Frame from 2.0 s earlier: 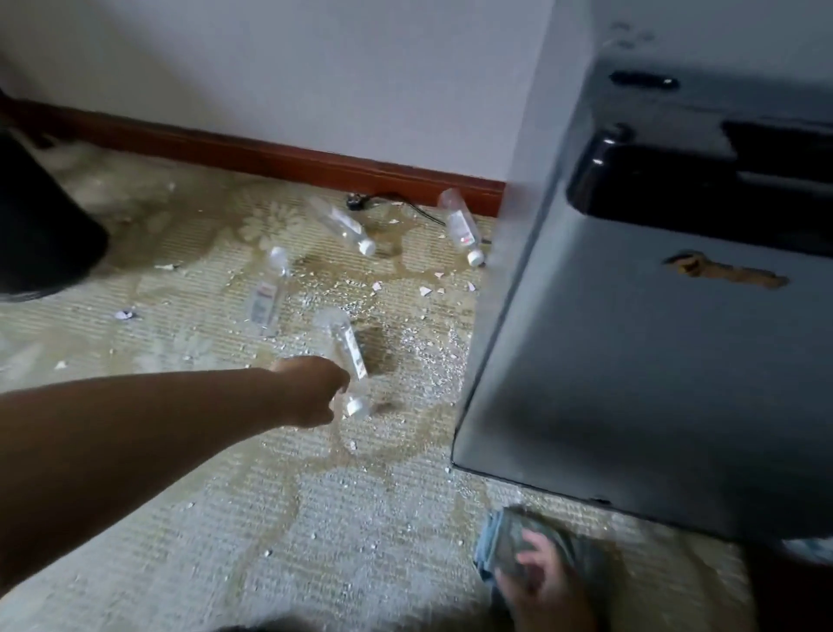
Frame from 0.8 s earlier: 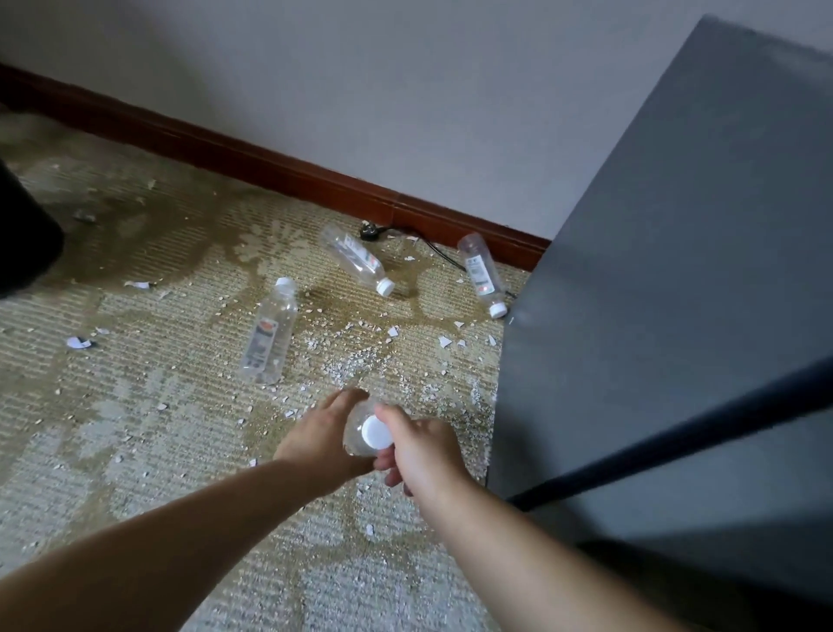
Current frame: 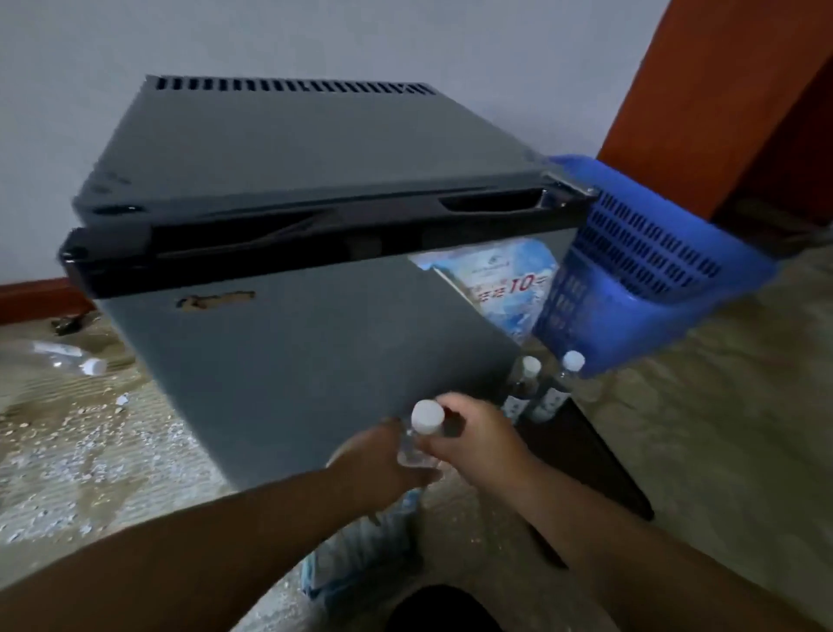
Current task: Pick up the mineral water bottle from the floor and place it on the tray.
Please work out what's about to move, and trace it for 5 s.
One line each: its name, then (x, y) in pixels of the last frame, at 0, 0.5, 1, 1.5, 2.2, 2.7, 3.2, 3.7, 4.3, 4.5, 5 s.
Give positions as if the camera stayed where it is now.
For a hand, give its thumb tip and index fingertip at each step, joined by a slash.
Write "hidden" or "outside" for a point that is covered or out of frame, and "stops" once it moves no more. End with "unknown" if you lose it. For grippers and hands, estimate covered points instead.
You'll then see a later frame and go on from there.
clear plastic bottle with white cap: (420, 444) (560, 434) (547, 431) stops
clear plastic bottle with white cap: outside outside outside outside outside outside (3, 441) outside (296, 532) (448, 491) (600, 455)
left hand: (446, 477)/(422, 434) (519, 453)/(509, 426) (491, 457)/(479, 439) (305, 525)/(298, 512) outside outside outside outside (263, 537)/(267, 576) (424, 474)/(432, 480) (583, 487)/(580, 469)
right hand: (412, 441)/(419, 414) (571, 428)/(574, 412) (555, 430)/(554, 404) (458, 517)/(471, 514) outside/(17, 458) outside outside outside (282, 506)/(286, 476) (443, 464)/(449, 447) (616, 431)/(624, 426)

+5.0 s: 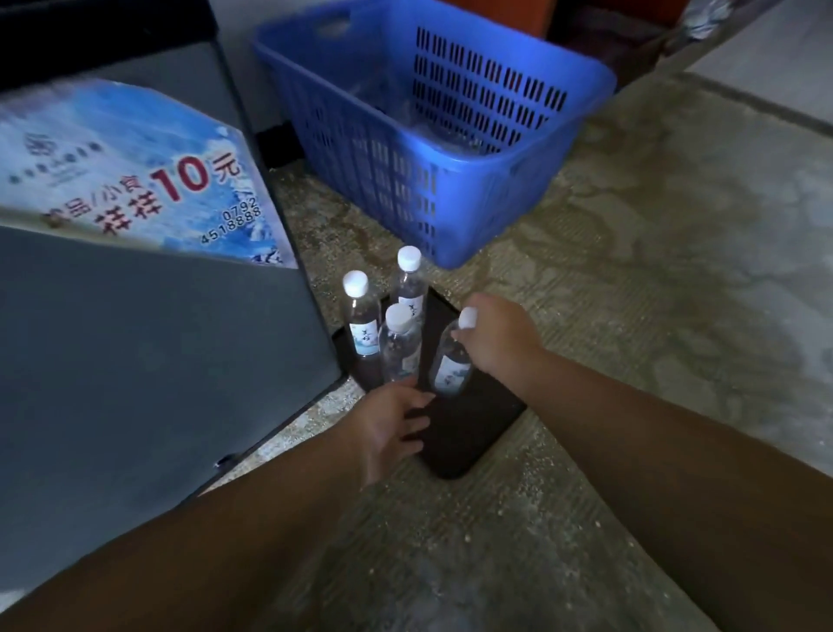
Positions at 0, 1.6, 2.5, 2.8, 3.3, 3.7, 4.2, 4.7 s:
left hand: (428, 405)/(431, 381) outside outside outside outside outside outside outside
right hand: (455, 327)/(466, 317) outside outside outside outside outside outside outside

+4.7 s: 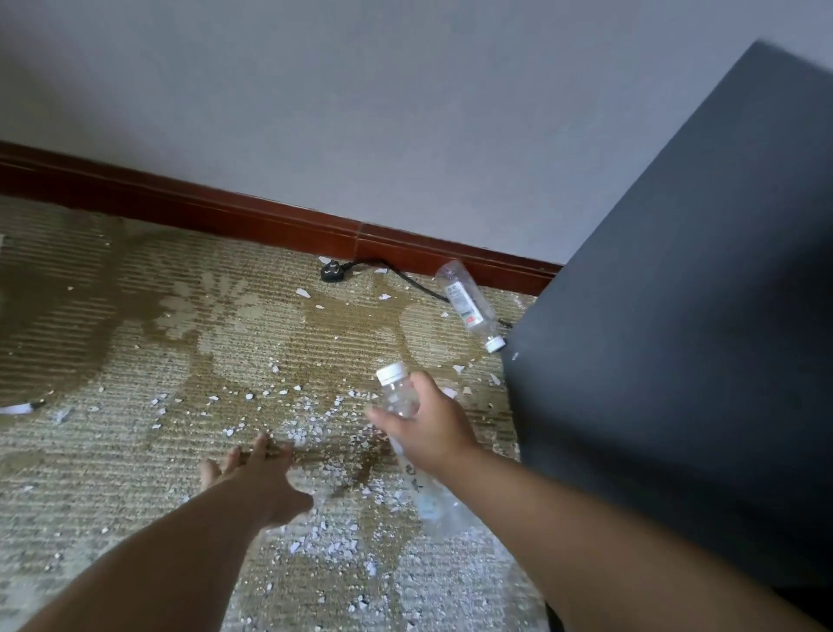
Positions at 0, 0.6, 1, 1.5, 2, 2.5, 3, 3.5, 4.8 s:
clear plastic bottle with white cap: (423, 452) outside outside outside outside outside stops
left hand: (308, 490)/(294, 431) (400, 566)/(371, 571) outside outside outside outside outside (388, 586)/(360, 448) (354, 558)/(335, 428)
right hand: (367, 402)/(397, 385) outside/(471, 620) outside outside outside outside outside (495, 563)/(480, 531) (488, 372)/(479, 339)

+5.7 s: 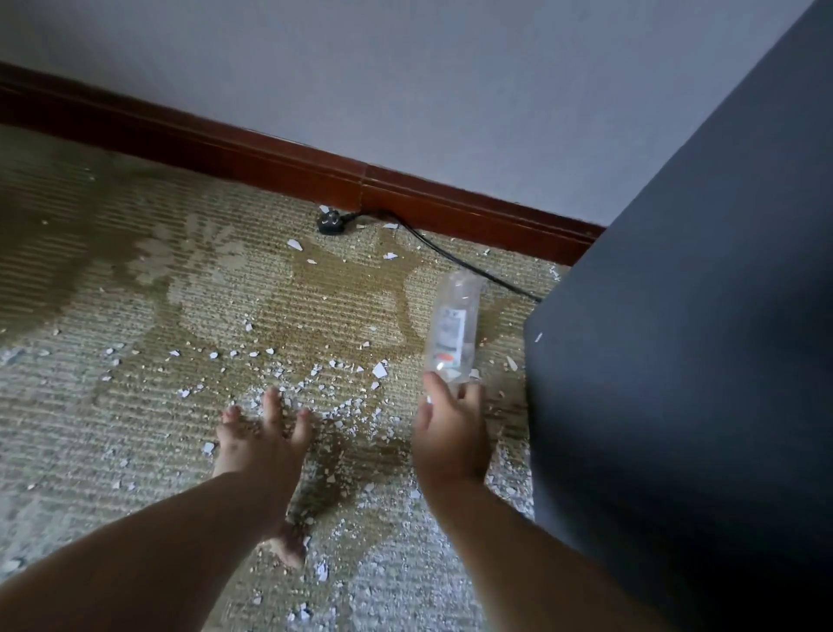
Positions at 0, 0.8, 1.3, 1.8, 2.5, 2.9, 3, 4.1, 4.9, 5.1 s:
clear plastic bottle with white cap: (452, 335) outside outside outside outside outside outside outside outside outside
left hand: (311, 554)/(301, 399) (329, 522)/(301, 459) unknown
right hand: (430, 391)/(433, 362) outside/(516, 615) outside outside outside outside outside outside outside outside

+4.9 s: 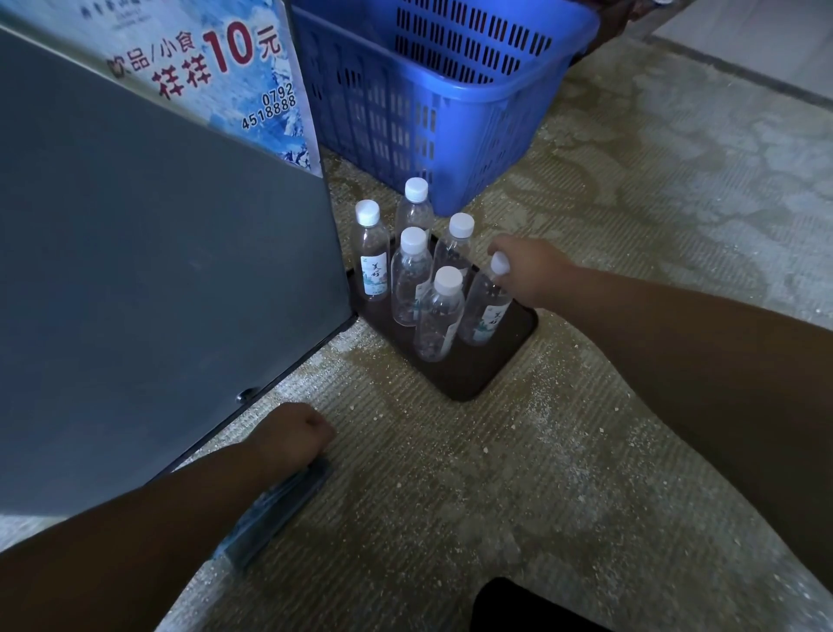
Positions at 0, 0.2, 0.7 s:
left hand: (331, 426)/(329, 438) (333, 425)/(330, 435) (306, 380)/(301, 384)
right hand: (496, 273)/(494, 251) (489, 272)/(487, 257) (487, 256)/(489, 229)

